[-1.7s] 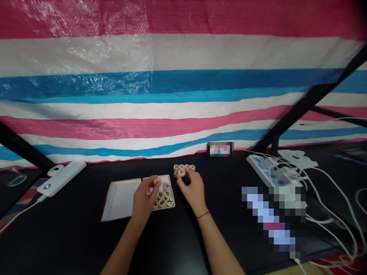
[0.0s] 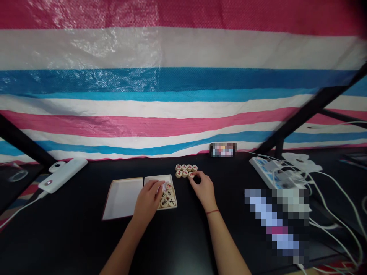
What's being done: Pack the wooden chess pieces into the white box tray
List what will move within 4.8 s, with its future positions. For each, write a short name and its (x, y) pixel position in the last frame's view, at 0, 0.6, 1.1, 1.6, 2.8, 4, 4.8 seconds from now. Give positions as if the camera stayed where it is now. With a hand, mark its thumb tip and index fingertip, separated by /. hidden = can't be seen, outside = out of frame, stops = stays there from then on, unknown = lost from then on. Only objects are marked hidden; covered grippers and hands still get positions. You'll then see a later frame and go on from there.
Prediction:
round wooden chess piece, red character: hidden hidden hidden (170, 181) (195, 176) stops
left hand: (160, 187)/(165, 182) (160, 187)/(164, 183) (168, 184)/(167, 187) (169, 181)/(170, 178) (167, 188)/(170, 180) (163, 185)/(166, 182) (146, 192)/(148, 197)
right hand: (191, 177)/(191, 175) (190, 176)/(193, 174) (172, 182)/(172, 180) (170, 188)/(168, 179) (168, 190)/(167, 184) (196, 178)/(198, 174) (169, 184)/(166, 186)

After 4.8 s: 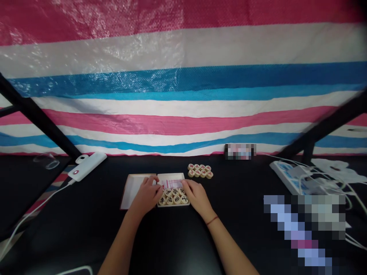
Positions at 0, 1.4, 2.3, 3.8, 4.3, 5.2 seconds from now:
round wooden chess piece, black character: hidden (177, 185) (193, 179) stops
left hand: (160, 187)/(162, 193) (171, 185)/(171, 183) (174, 193)/(179, 183) (175, 199)/(171, 189) (170, 193)/(170, 192) (168, 183)/(169, 178)
right hand: (183, 181)/(179, 184) (178, 189)/(176, 183) (175, 195)/(176, 188) (184, 184)/(182, 182) (184, 184)/(182, 185) (202, 185)/(201, 182)

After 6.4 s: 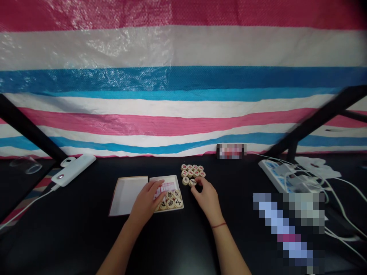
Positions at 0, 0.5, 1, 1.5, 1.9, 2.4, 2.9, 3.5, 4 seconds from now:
round wooden chess piece, black character: hidden hidden hidden hidden hidden (174, 187) (203, 180) (198, 184) (200, 179)
left hand: (163, 191)/(164, 182) (163, 191)/(165, 183) (162, 190)/(166, 184) (162, 191)/(168, 186) (167, 192)/(168, 195) (170, 190)/(171, 187) (160, 183)/(160, 178) (167, 190)/(166, 181) (172, 196)/(174, 183)
right hand: (194, 185)/(194, 181) (192, 184)/(193, 182) (192, 184)/(194, 183) (192, 183)/(193, 183) (179, 187)/(175, 183) (179, 190)/(175, 183) (200, 182)/(201, 178) (192, 185)/(191, 184) (198, 181)/(200, 176)

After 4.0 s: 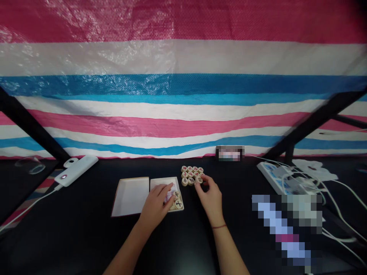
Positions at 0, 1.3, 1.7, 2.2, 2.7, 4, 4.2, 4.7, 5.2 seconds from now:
round wooden chess piece, black character: hidden hidden hidden (175, 188) (194, 180) (203, 183) stops
left hand: (172, 196)/(174, 184) (168, 179)/(170, 182) (176, 194)/(176, 196) (174, 189)/(175, 187) (172, 187)/(172, 184) (175, 195)/(179, 183) (169, 191)/(174, 183) (168, 190)/(173, 185) (163, 186)/(168, 182)
right hand: (197, 182)/(199, 177) (193, 182)/(191, 181) (181, 185)/(174, 186) (175, 193)/(174, 184) (193, 183)/(192, 177) (200, 181)/(200, 175) (205, 183)/(206, 179) (203, 185)/(206, 182) (202, 183)/(207, 176)

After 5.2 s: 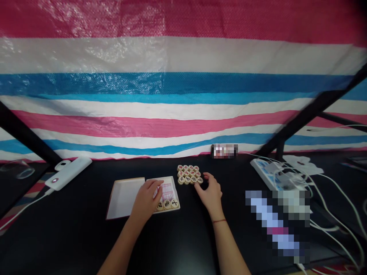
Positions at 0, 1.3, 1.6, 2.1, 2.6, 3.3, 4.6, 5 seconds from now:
white hinged chess box: (144, 197) (144, 197) (138, 194) stops
round wooden chess piece, black character: hidden hidden hidden (160, 194) (171, 192) (184, 191) stops
left hand: (159, 187)/(164, 182) (148, 203)/(149, 201) (147, 194)/(150, 193) (160, 193)/(159, 193) (146, 187)/(150, 184) (146, 192)/(153, 191) (145, 193)/(151, 193) (156, 193)/(159, 191)
right hand: (198, 182)/(203, 174) (171, 188)/(167, 192) (167, 189)/(164, 190) (163, 200)/(161, 194) (169, 186)/(161, 180) (187, 193)/(184, 192) (160, 195)/(157, 199) (166, 197)/(163, 192)

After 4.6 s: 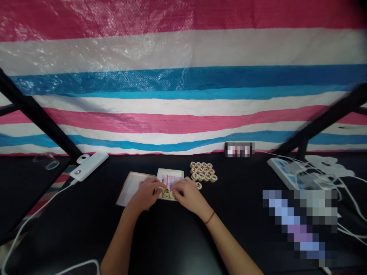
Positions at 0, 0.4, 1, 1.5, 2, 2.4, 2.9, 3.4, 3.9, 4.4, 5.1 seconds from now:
left hand: (161, 187)/(166, 188) (172, 187)/(175, 185) (167, 187)/(169, 188) (166, 187)/(170, 185) (166, 188)/(170, 185) (164, 189)/(170, 184) (164, 190)/(169, 188) (165, 192)/(169, 191) (163, 192)/(170, 191) (165, 193)/(170, 192) (177, 191)/(176, 187)
right hand: (175, 189)/(172, 193) (183, 192)/(180, 187) (203, 185)/(201, 182) (199, 187)/(199, 185) (197, 185)/(198, 185) (195, 189)/(193, 187) (175, 195)/(174, 194) (175, 194)/(174, 193) (177, 196)/(173, 196) (179, 196)/(174, 191) (179, 193)/(176, 186)

